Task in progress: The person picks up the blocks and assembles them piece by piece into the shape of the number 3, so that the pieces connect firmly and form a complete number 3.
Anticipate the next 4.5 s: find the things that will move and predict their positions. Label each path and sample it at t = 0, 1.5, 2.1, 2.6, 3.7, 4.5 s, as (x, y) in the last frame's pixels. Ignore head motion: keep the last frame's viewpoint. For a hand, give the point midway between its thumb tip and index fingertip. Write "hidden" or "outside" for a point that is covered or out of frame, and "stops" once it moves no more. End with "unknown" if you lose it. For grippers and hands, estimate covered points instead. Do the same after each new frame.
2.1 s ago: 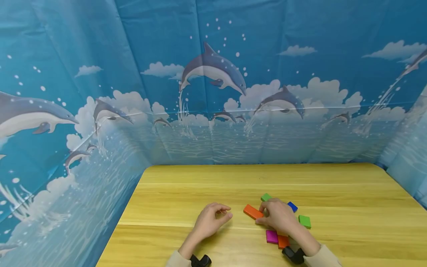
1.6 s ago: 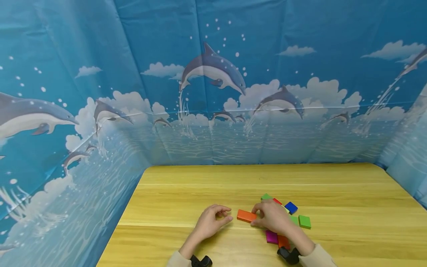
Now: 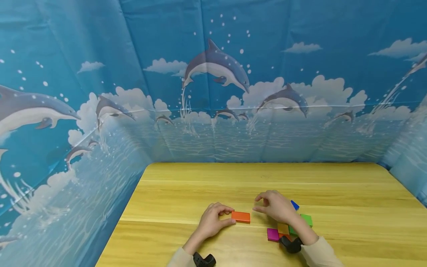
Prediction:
green square block: hidden (260, 209) (256, 215) stops
right hand: (261, 206) (267, 212) (263, 217) (262, 219) (261, 219) (271, 206)

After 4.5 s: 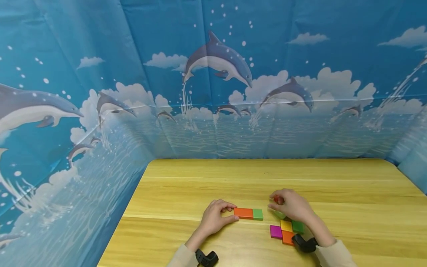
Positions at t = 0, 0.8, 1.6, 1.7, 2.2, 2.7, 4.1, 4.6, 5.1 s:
red square block: (278, 200) (275, 199) (267, 204) (267, 204) (266, 203) (264, 204) stops
right hand: (275, 203) (281, 201) (275, 206) (275, 205) (273, 202) (273, 204) (270, 206) (272, 206) (278, 228)

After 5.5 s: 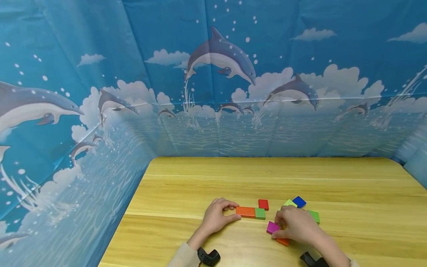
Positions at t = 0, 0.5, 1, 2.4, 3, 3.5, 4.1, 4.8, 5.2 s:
right hand: (280, 233) (278, 232) (276, 229) (276, 228) (276, 227) (292, 214) (300, 216) (303, 206) (308, 206)

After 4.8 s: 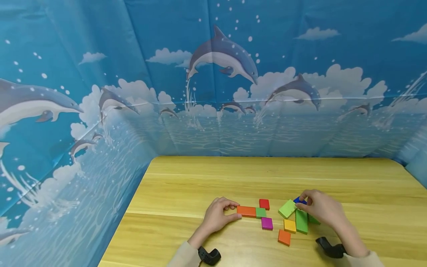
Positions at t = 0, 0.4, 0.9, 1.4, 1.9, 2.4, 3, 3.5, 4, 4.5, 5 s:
blue square block: (300, 201) (300, 202) (296, 196) (282, 190) (278, 193) (281, 200) (286, 208) (289, 216) (282, 214) (282, 220) (290, 222)
lime green rectangular block: (288, 208) (288, 208) (288, 208) (288, 208) (288, 208) (288, 208) (296, 220) hidden hidden hidden hidden
green rectangular block: (302, 221) (302, 221) (302, 221) (302, 221) (302, 221) (302, 221) (307, 227) (312, 233) (315, 228) stops
right hand: (303, 206) (308, 205) (306, 199) (292, 194) (288, 196) (291, 203) (295, 212) (298, 218) (290, 218) (289, 222) (295, 225)

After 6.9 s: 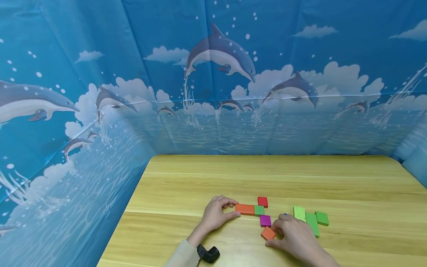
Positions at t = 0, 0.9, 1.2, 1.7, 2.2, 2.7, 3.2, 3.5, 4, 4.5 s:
blue square block: (286, 217) (286, 217) (286, 217) (286, 217) (286, 217) (286, 217) (287, 225) (296, 235) (304, 237) (304, 237)
lime green rectangular block: (300, 214) (300, 214) (300, 216) (299, 216) (296, 214) (293, 210) stops
yellow square block: (295, 233) (295, 233) (295, 233) (295, 233) (295, 233) (295, 233) (299, 238) (308, 240) (320, 242) (320, 242)
right hand: (277, 240) (309, 223) (309, 223) (308, 219) (304, 218) (300, 213) (289, 224) (297, 234) (300, 217) (300, 217)

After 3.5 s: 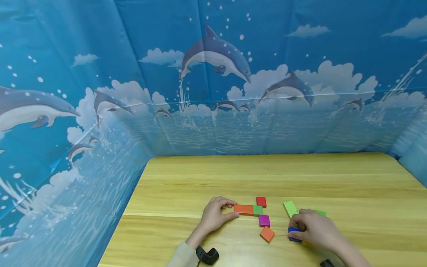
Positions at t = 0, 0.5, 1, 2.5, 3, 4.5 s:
blue square block: (295, 234) (303, 237) (303, 237) (313, 260) hidden (315, 255)
lime green rectangular block: (291, 209) (292, 211) (291, 211) (292, 244) (282, 257) (253, 251)
yellow square block: (303, 239) (318, 241) stops
right hand: (295, 233) (298, 216) (298, 217) (301, 248) (292, 261) (266, 255)

